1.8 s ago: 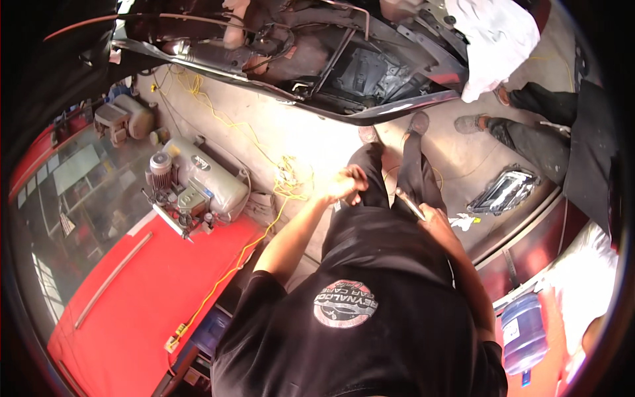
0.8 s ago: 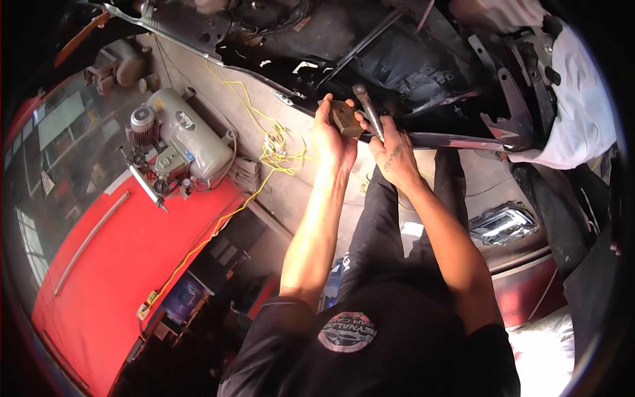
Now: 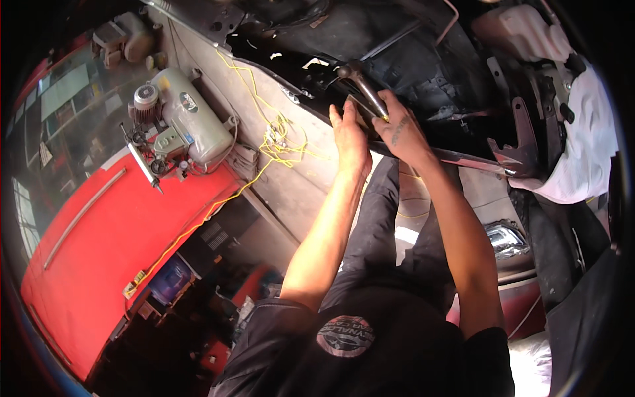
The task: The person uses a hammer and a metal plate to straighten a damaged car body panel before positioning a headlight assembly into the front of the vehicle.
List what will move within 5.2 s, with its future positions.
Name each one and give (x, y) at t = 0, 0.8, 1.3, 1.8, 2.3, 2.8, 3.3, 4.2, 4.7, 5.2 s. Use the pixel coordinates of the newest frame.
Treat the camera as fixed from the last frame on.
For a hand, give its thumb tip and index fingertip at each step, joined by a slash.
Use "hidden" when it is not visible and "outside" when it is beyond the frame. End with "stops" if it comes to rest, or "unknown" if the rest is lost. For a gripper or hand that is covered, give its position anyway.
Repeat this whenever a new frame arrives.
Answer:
ball-peen hammer: (372, 98) (390, 82) (436, 135) (435, 136) (457, 150) (431, 136) (414, 142) (412, 141) (421, 133) (430, 120)
rectangular metal plate with a hole: (357, 112) (378, 96) (410, 148) (409, 147) (433, 159) (404, 145) (386, 155) (384, 154) (394, 143) (396, 120)
left hand: (350, 106)/(345, 100) (352, 92)/(359, 83) (374, 131)/(356, 123) (373, 135)/(355, 124) (382, 130)/(364, 126) (360, 133)/(357, 130) (269, 61)/(279, 59) (266, 62)/(274, 63) (366, 150)/(354, 130) (393, 111)/(391, 110)
right hand: (377, 119)/(376, 100) (396, 102)/(392, 85) (427, 156)/(428, 138) (424, 155)/(427, 136) (444, 168)/(452, 146) (416, 155)/(423, 133) (402, 163)/(407, 143) (399, 162)/(405, 140) (408, 149)/(412, 130) (418, 136)/(419, 116)

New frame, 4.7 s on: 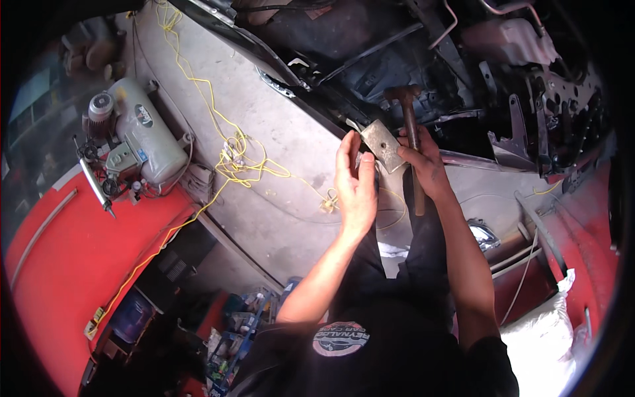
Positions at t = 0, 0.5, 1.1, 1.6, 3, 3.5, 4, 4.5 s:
ball-peen hammer: (412, 134) (421, 121) (416, 118) (426, 124) (406, 137) (405, 136) (412, 133) (421, 121)
rectangular metal plate with a hole: (383, 146) (388, 121) (340, 99) (342, 100) (307, 109) (307, 109) (314, 103) (321, 94)
left hand: (363, 152)/(346, 132) (386, 112)/(382, 111) (332, 97)/(325, 96) (332, 90)/(319, 94) (317, 99)/(294, 103) (320, 100)/(297, 102) (295, 112)/(299, 101) (304, 107)/(310, 91)
right hand: (400, 151)/(401, 133) (411, 136)/(409, 118) (411, 143)/(403, 127) (421, 145)/(415, 127) (414, 156)/(400, 139) (413, 156)/(399, 139) (415, 154)/(401, 138) (422, 150)/(407, 134)

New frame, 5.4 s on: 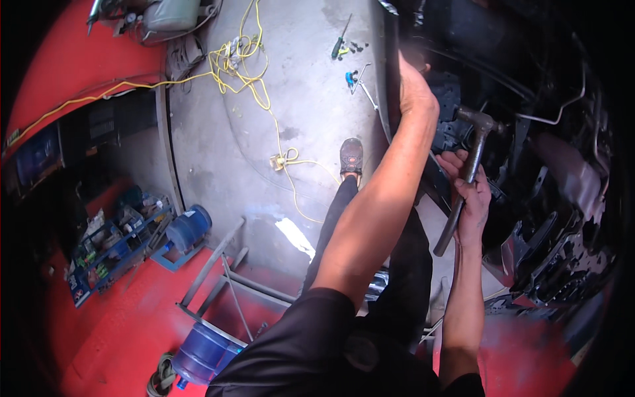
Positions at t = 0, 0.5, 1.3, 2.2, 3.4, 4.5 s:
ball-peen hammer: (472, 166) (468, 161) (461, 128) (433, 89) (452, 90) (444, 77)
rectangular metal plate with a hole: (413, 57) (386, 51) (373, 49) (388, 56) (388, 51) (389, 46)
left hand: (382, 42)/(404, 45) (367, 39)/(377, 37) (350, 33)/(366, 35) (363, 39)/(368, 46) (364, 34)/(385, 45) (361, 28)/(384, 41)
right hand: (460, 182)/(458, 151) (454, 185)/(445, 160) (452, 155)/(449, 126) (437, 96)/(434, 80) (448, 104)/(450, 85) (453, 103)/(464, 81)

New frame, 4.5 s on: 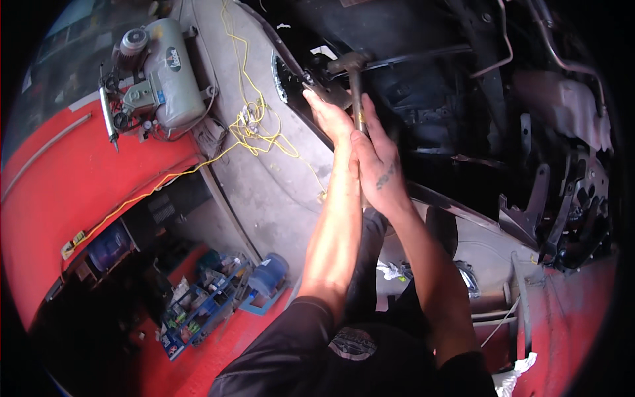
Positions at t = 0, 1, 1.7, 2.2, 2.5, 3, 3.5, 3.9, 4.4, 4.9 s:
ball-peen hammer: (359, 111) (368, 109) (384, 125) (379, 130) (380, 122) (378, 122) (377, 128) (368, 119) (368, 116) (408, 107)
rectangular metal plate with a hole: (330, 92) (330, 93) (330, 102) (321, 102) stops
left hand: (299, 95)/(327, 89) (303, 98)/(327, 90) (302, 101)/(323, 95) (297, 99)/(317, 90) (300, 97)/(319, 88) (303, 95)/(315, 85) (294, 95)/(318, 84) (293, 92)/(317, 84) (296, 87)/(316, 83) (294, 89)/(311, 82)
right hand: (373, 133)/(385, 98) (376, 142)/(383, 108) (385, 163)/(387, 128) (384, 157)/(381, 130) (385, 162)/(385, 128) (386, 157)/(385, 126) (386, 152)/(378, 128) (377, 145)/(367, 125) (372, 147)/(374, 118) (390, 144)/(398, 111)

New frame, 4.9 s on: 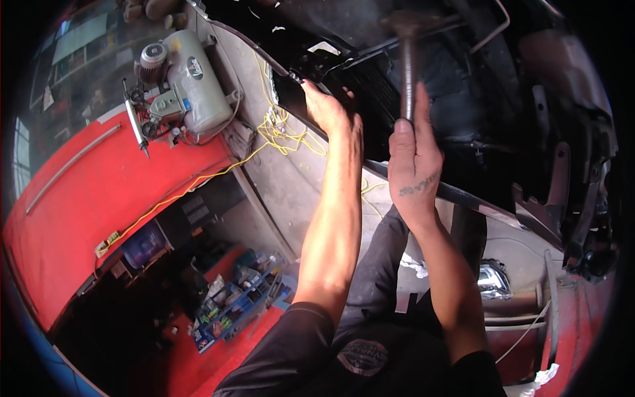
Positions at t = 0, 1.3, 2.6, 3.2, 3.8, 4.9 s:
ball-peen hammer: (408, 87) (346, 98) (347, 98) (355, 106) (353, 101) (412, 82)
left hand: (300, 83)/(318, 74) (304, 80)/(325, 78) (306, 83)/(324, 78) (301, 83)/(325, 80) (312, 79)/(326, 76) (297, 95)/(316, 89)
right hand: (392, 127)/(399, 92) (371, 120)/(370, 87) (387, 115)/(395, 83) (370, 127)/(368, 96) (372, 124)/(376, 88) (382, 119)/(386, 86)

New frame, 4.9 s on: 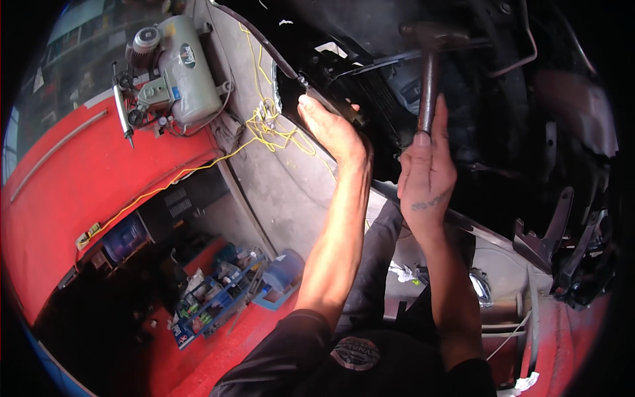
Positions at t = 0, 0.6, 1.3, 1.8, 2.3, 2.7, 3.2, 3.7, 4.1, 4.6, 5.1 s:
ball-peen hammer: (427, 99) (365, 105) (388, 102) (397, 99) (373, 108) (412, 95) (409, 100) (408, 99) (365, 103) (365, 106) (388, 115)
left hand: (299, 98)/(319, 92) (304, 92)/(321, 87) (302, 95)/(322, 90) (302, 96)/(322, 90) (309, 94)/(328, 92) (302, 94)/(321, 92) (299, 95)/(319, 91) (302, 94)/(322, 90) (309, 91)/(327, 87) (304, 97)/(322, 89) (314, 95)/(336, 88)
right hand: (392, 135)/(398, 100) (384, 132)/(383, 100) (393, 137)/(390, 105) (394, 135)/(395, 99) (387, 136)/(389, 98) (406, 130)/(409, 97) (401, 138)/(401, 104) (397, 135)/(400, 100) (384, 128)/(383, 93) (384, 138)/(383, 106) (392, 149)/(396, 120)

